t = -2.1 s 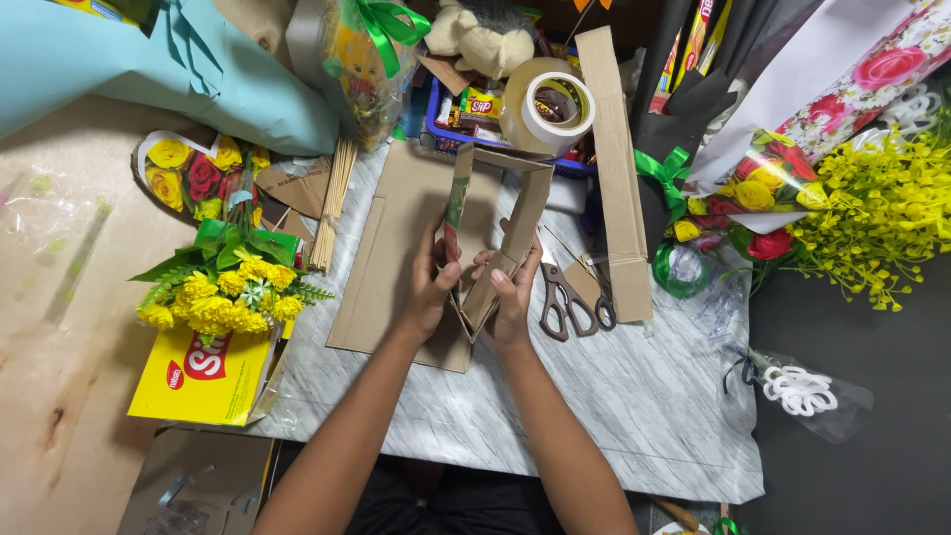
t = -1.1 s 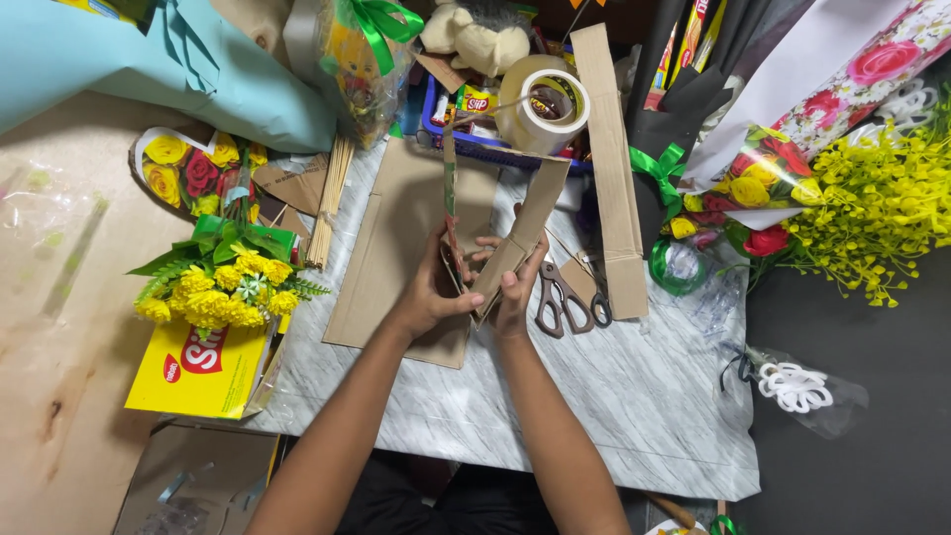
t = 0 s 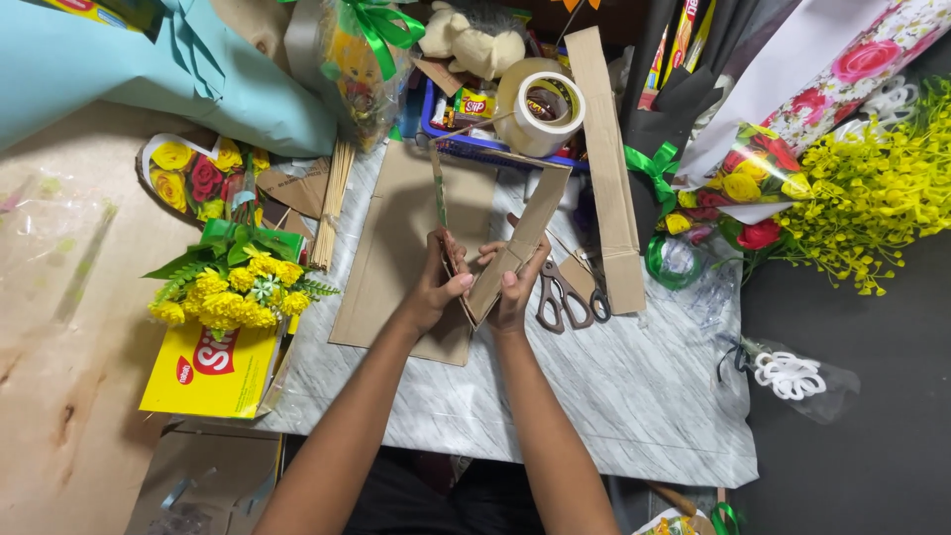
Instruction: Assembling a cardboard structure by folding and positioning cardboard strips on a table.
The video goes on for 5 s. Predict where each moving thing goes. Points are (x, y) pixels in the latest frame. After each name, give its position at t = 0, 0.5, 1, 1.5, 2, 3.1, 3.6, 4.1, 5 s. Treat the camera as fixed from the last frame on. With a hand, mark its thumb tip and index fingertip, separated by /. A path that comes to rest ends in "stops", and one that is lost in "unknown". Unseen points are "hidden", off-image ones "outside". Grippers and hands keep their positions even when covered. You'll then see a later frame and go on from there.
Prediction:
folded cardboard strip with green and red print: (443, 230) (436, 228) (455, 229) (437, 230) (426, 230) (415, 234) (409, 234) (439, 234) (443, 235)
folded cardboard strip with 'Mie' logo: (525, 238) (522, 233) (523, 240) (515, 235) (520, 225) (561, 267) (552, 275) (543, 247) (530, 244)
left hand: (469, 273)/(455, 242) (460, 262)/(450, 246) (453, 258)/(467, 232) (441, 249)/(453, 240) (452, 251)/(446, 237) (452, 254)/(435, 244) (446, 253)/(427, 243) (461, 265)/(454, 248) (462, 256)/(445, 231)
right hand: (507, 275)/(531, 227) (503, 270)/(526, 221) (491, 272)/(529, 229) (487, 273)/(504, 230) (483, 261)/(539, 224) (453, 311)/(474, 294) (509, 294)/(573, 282) (490, 303)/(514, 250) (467, 303)/(489, 263)

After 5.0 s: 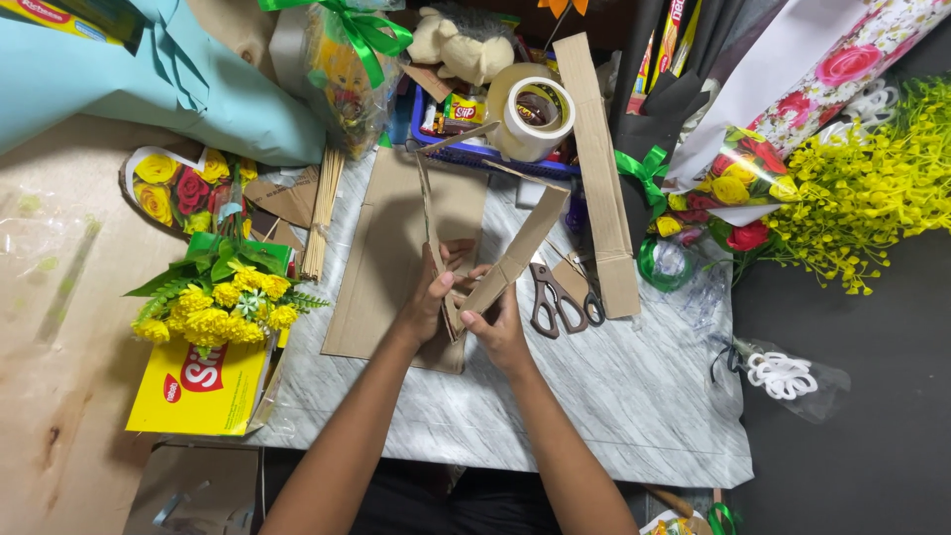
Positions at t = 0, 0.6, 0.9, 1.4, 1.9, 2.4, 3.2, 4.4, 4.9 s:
folded cardboard strip with green and red print: (432, 242) (448, 244) (451, 244) (457, 246) (445, 249) (443, 258) (450, 275) (453, 285) (439, 270)
folded cardboard strip with 'Mie' logo: (520, 250) (518, 249) (519, 249) (527, 250) (523, 246) (518, 247) (517, 247) (511, 244) (485, 219)
left hand: (452, 263)/(434, 237) (470, 273)/(460, 259) (466, 269)/(462, 247) (461, 253)/(408, 198) (436, 168)/(472, 115) (466, 189)/(469, 184) (479, 223)/(484, 210) (492, 233)/(503, 227) (455, 219)/(455, 211)
right hand: (458, 311)/(480, 269) (452, 332)/(476, 266) (452, 319)/(475, 269) (470, 323)/(480, 269) (472, 320)/(476, 270) (473, 319)/(476, 266) (470, 316)/(478, 266) (475, 312)/(478, 261) (458, 326)/(513, 261)

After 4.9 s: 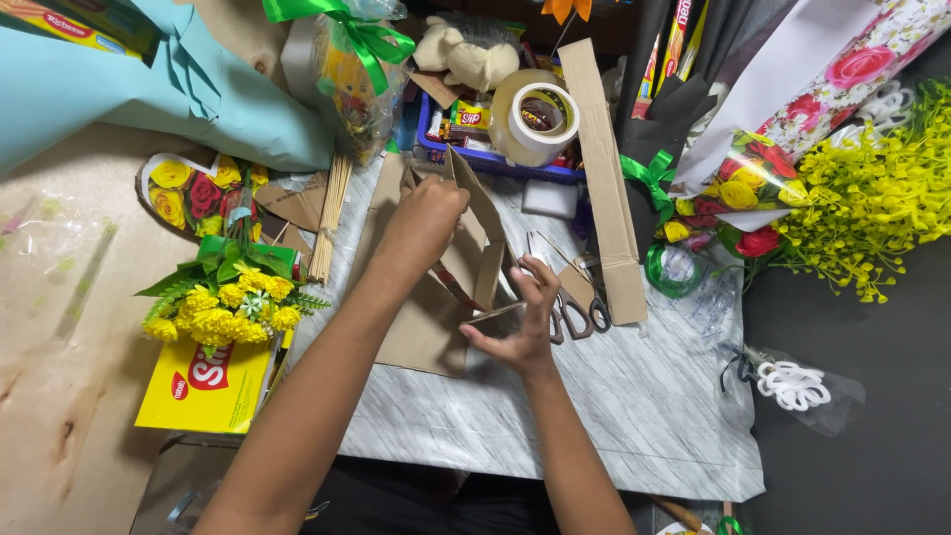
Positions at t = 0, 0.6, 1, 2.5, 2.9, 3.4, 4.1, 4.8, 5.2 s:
folded cardboard strip with green and red print: (443, 273) (458, 276) (465, 266) (464, 264) (463, 268) (463, 280) (468, 278) (475, 281) (466, 290)
folded cardboard strip with 'Mie' logo: (487, 223) (487, 228) (494, 231) (495, 233) (481, 236) (487, 253) (524, 219) (525, 234) (525, 233)
left hand: (459, 223)/(459, 215) (463, 235)/(465, 223) (486, 217)/(437, 145) (495, 227)/(460, 190) (458, 214)/(430, 198) (455, 239)/(428, 214) (404, 249)/(400, 213) (383, 241)/(415, 225) (375, 241)/(419, 224)
right hand: (459, 328)/(514, 264) (476, 301)/(497, 277) (484, 290)/(499, 297) (481, 293)/(495, 300) (474, 304)/(543, 256) (516, 287)/(520, 254) (549, 289)/(558, 257) (574, 309)/(603, 262) (582, 297)/(602, 256)

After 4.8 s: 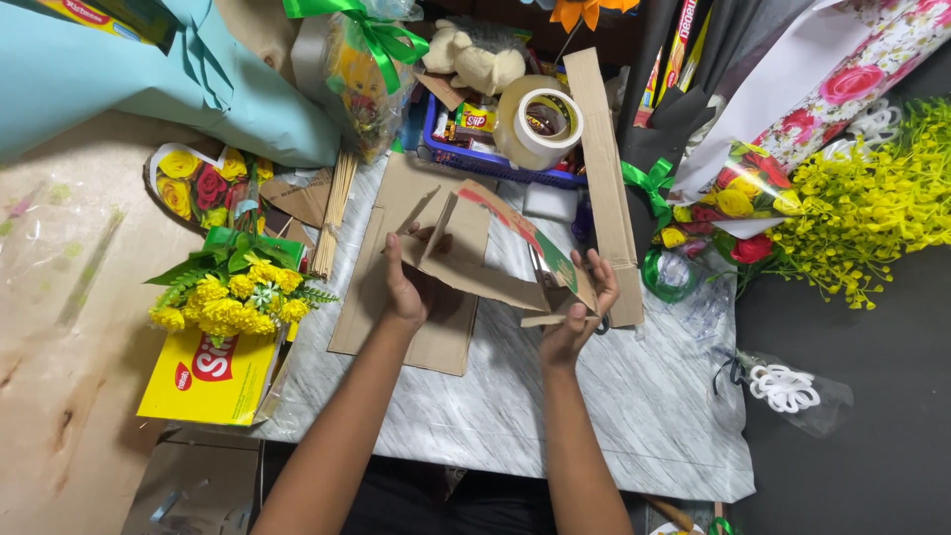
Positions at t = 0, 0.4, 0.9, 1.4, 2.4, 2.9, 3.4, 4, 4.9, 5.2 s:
folded cardboard strip with green and red print: (478, 279) (470, 287) (464, 295) (460, 300) (454, 303) (449, 312) (443, 287) (458, 297) stops
folded cardboard strip with 'Mie' logo: (530, 233) (530, 232) (534, 219) (556, 188) (566, 210) (555, 230) (570, 226) (519, 252) (514, 228) (508, 230)
left hand: (389, 237)/(420, 223) (381, 236)/(424, 222) (396, 239)/(437, 223) (412, 243)/(425, 217) (382, 239)/(406, 217) (374, 229)/(399, 208) (396, 208)/(388, 165) (467, 258)/(452, 231) (487, 247)/(465, 201) (500, 280)/(554, 237)
right hand: (578, 307)/(605, 263) (586, 295)/(604, 257) (574, 260)/(574, 229) (611, 247)/(606, 223) (634, 273)/(614, 247) (617, 274)/(577, 244) (622, 286)/(597, 252) (580, 302)/(617, 248) (513, 293)/(584, 252) (507, 304)/(584, 257)

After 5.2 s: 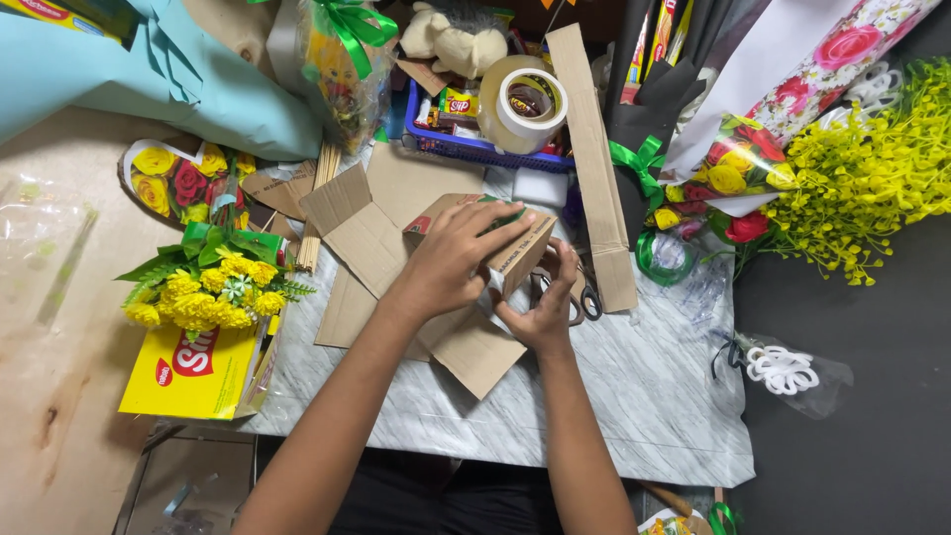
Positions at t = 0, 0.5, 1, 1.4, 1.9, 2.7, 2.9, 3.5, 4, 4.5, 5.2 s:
folded cardboard strip with green and red print: (386, 267) (386, 267) (386, 267) (386, 267) (386, 267) (386, 267) (386, 267) (397, 289) (392, 290) (398, 302) (398, 304)
folded cardboard strip with 'Mie' logo: (487, 217) (467, 200) (487, 227) (487, 236) (487, 231) (505, 207) (506, 208) (515, 210) (515, 209) (539, 208) (511, 206)
left hand: (481, 268)/(533, 221) (506, 236)/(538, 215) (482, 223)/(485, 224) (482, 234)/(484, 223) (474, 234)/(485, 220) (416, 201)/(438, 196) (414, 201)/(438, 192) (372, 230)/(284, 176) (376, 230)/(372, 197) (370, 210)/(377, 202) (385, 223)/(390, 198)
right hand: (492, 292)/(567, 242) (491, 296)/(530, 244) (539, 268)/(533, 236) (503, 264)/(520, 222) (521, 264)/(534, 227) (539, 296)/(593, 235) (556, 306)/(601, 226) (537, 260)/(579, 248) (536, 260)/(577, 247) (572, 272)/(604, 257) (522, 277)/(569, 255)

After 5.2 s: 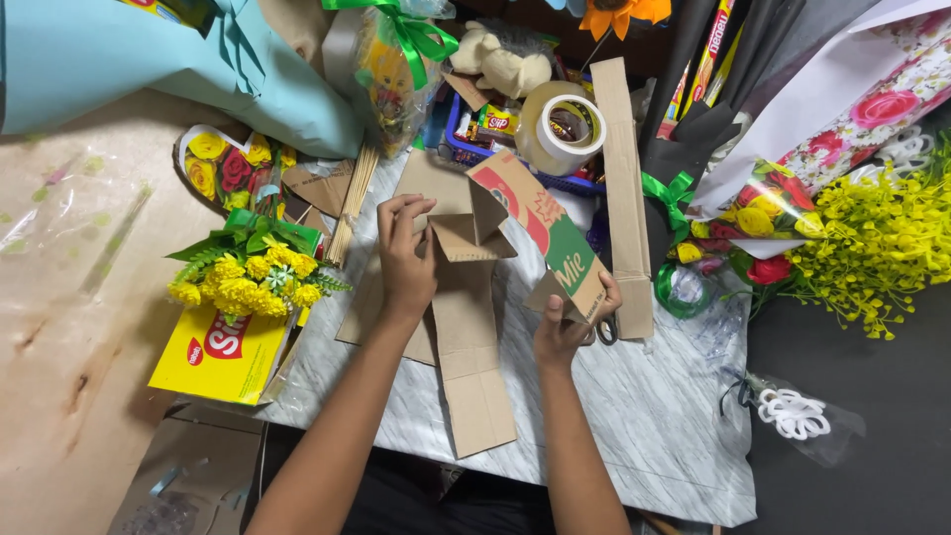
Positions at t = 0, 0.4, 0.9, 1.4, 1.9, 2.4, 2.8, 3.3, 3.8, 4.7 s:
folded cardboard strip with green and red print: (465, 309) (472, 321) (464, 298) (429, 282) (422, 285) (432, 242) (440, 238) (439, 271) (438, 264) (429, 251)
folded cardboard strip with 'Mie' logo: (547, 224) (592, 232) (534, 232) (517, 233) (519, 235) (510, 246) (510, 247) (515, 236) (514, 244) (508, 241)
left hand: (424, 228)/(434, 205) (450, 237)/(462, 229) (454, 204)/(464, 190) (459, 187)/(470, 164) (454, 204)/(458, 186) (458, 190)/(457, 182) (429, 211)/(428, 216) (472, 204)/(447, 172) (445, 325)/(454, 279) (447, 289)/(420, 272)
right hand: (552, 295)/(598, 278) (591, 300)/(643, 296) (580, 295)/(602, 270) (559, 288)/(560, 283) (555, 283)/(556, 271) (529, 303)/(534, 263) (532, 305)/(523, 278) (523, 304)/(531, 256) (531, 316)/(532, 251) (504, 306)/(520, 270)

